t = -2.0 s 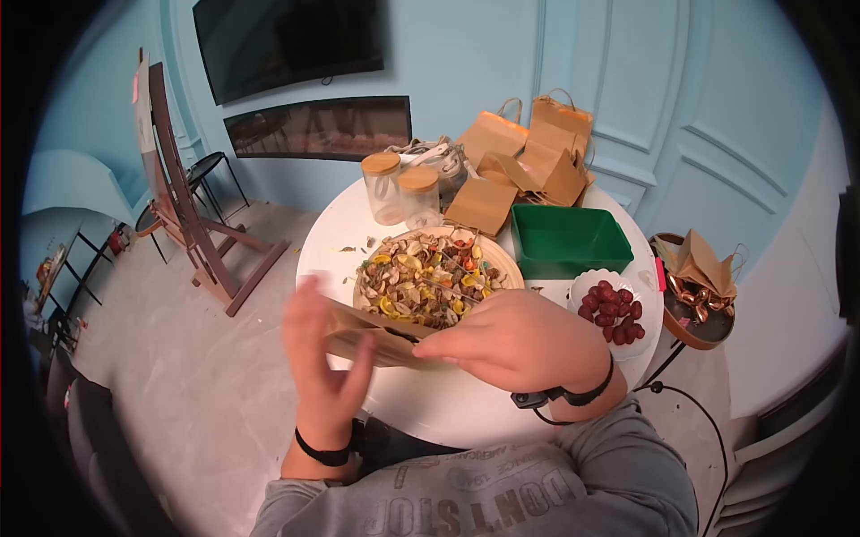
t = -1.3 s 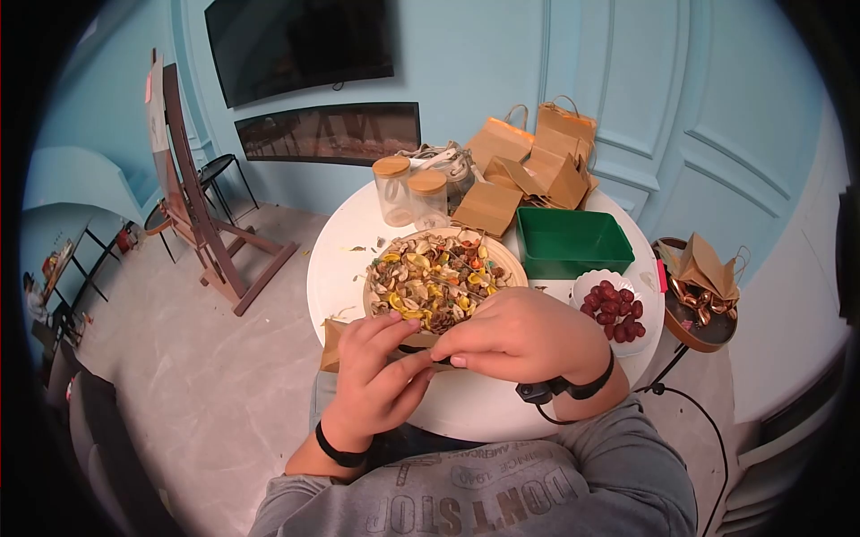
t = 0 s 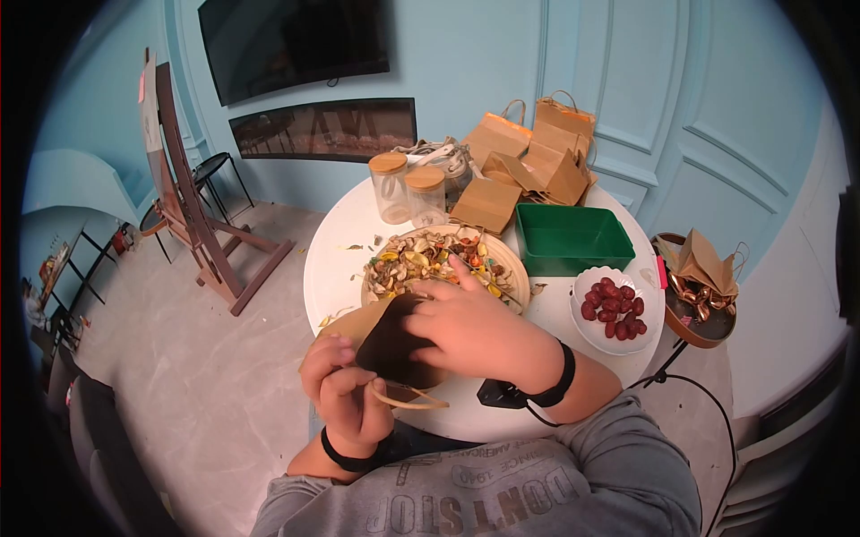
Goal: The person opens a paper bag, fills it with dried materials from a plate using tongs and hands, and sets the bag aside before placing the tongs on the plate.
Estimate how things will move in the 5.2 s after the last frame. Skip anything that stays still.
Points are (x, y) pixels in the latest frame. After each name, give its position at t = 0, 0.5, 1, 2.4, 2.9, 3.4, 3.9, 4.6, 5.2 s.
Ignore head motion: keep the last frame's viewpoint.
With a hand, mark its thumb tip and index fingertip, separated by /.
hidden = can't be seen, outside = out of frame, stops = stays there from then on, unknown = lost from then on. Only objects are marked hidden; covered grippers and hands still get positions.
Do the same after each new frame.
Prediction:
brown paper bag with handles: (370, 342) (347, 335) (392, 366) (385, 343) (305, 312) (321, 311) (323, 309) stops
left hand: (380, 377)/(367, 376) (355, 362)/(347, 357) (416, 391)/(402, 347) (391, 393)/(366, 316) (304, 358)/(256, 299) (322, 359)/(279, 297) (323, 357)/(280, 295) stops
right hand: (421, 356)/(423, 336) (386, 398)/(384, 388) (386, 388)/(359, 371) (413, 382)/(399, 361) (453, 274)/(455, 254) (483, 294)/(484, 295) (462, 310)/(471, 296) (470, 296)/(471, 290) (466, 282)/(446, 271)

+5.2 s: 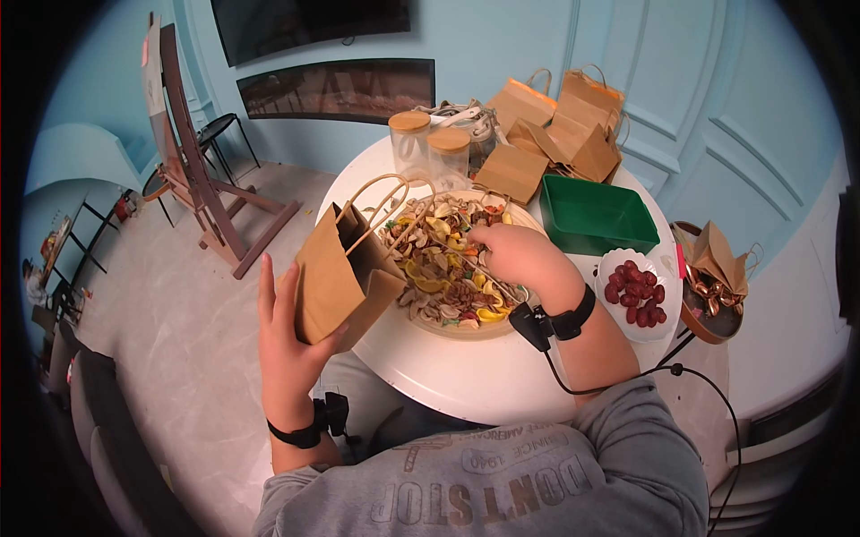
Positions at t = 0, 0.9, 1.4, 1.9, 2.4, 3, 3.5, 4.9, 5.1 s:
brown paper bag with handles: (343, 279) (347, 281) (351, 281) (355, 280) (356, 280) (360, 282) (363, 283) hidden (373, 292)
metal tongs: (494, 279) (495, 227) (460, 262) (473, 269) (500, 264) (466, 262) (464, 262) (451, 276) (449, 276)
left hand: (338, 328)/(296, 267) (341, 329)/(302, 266) (346, 330)/(307, 265) (349, 328)/(310, 265) (351, 328)/(311, 265) (354, 330)/(316, 268) (360, 331)/(322, 271) unknown
right hand: (492, 254)/(471, 240) (501, 174)/(468, 199) (492, 281)/(463, 253) (507, 278)/(480, 257) (530, 260)/(521, 254) (488, 262)/(479, 252) (484, 263)/(475, 253) (473, 276)/(451, 261) (468, 270)/(451, 258)

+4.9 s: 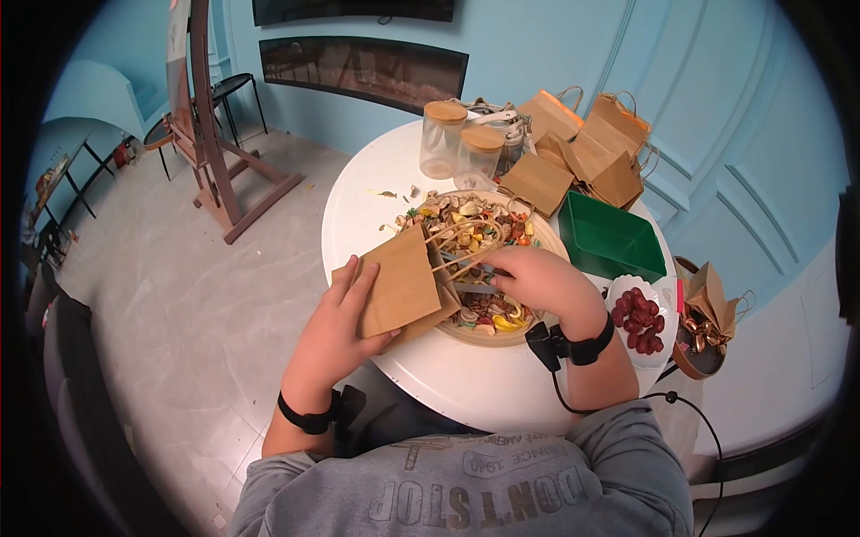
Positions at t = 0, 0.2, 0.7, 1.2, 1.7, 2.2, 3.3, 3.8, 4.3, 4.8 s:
brown paper bag with handles: hidden (396, 284) (391, 276) (377, 266) (384, 267) (393, 279) (389, 283) (394, 286) stops
metal tongs: (476, 278) (474, 278) (475, 279) (475, 281) (477, 281) (476, 293) (463, 294) (462, 295) (464, 298) (461, 304)
right hand: (499, 281)/(478, 262) (495, 275)/(477, 259) (504, 276)/(493, 269) (516, 279)/(506, 272) (517, 281)/(509, 273) (509, 288)/(503, 284) (489, 300)/(487, 289) (488, 301)/(485, 293) (488, 306)/(484, 295) (477, 313)/(478, 302)

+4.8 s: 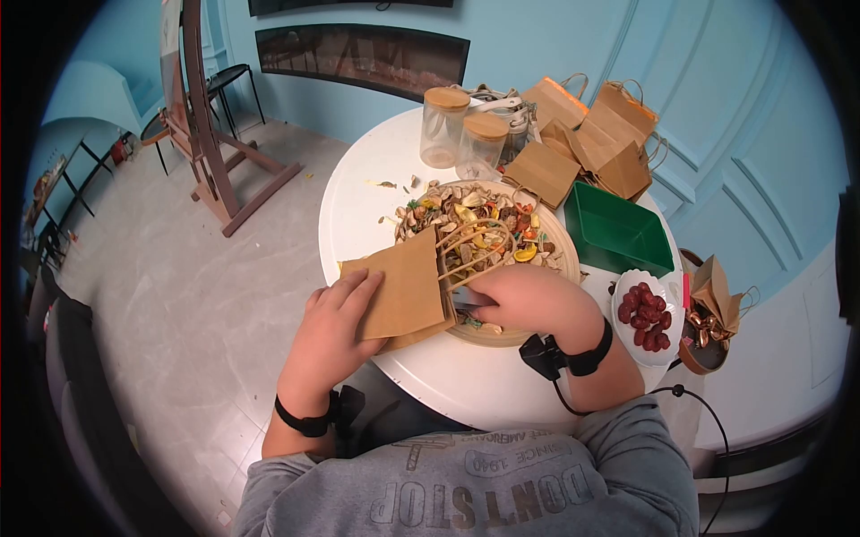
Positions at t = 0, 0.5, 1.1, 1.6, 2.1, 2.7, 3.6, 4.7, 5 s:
right hand: (482, 312)/(482, 300) (470, 310)/(477, 296) (465, 304)/(470, 292) (469, 303)/(466, 288) stops

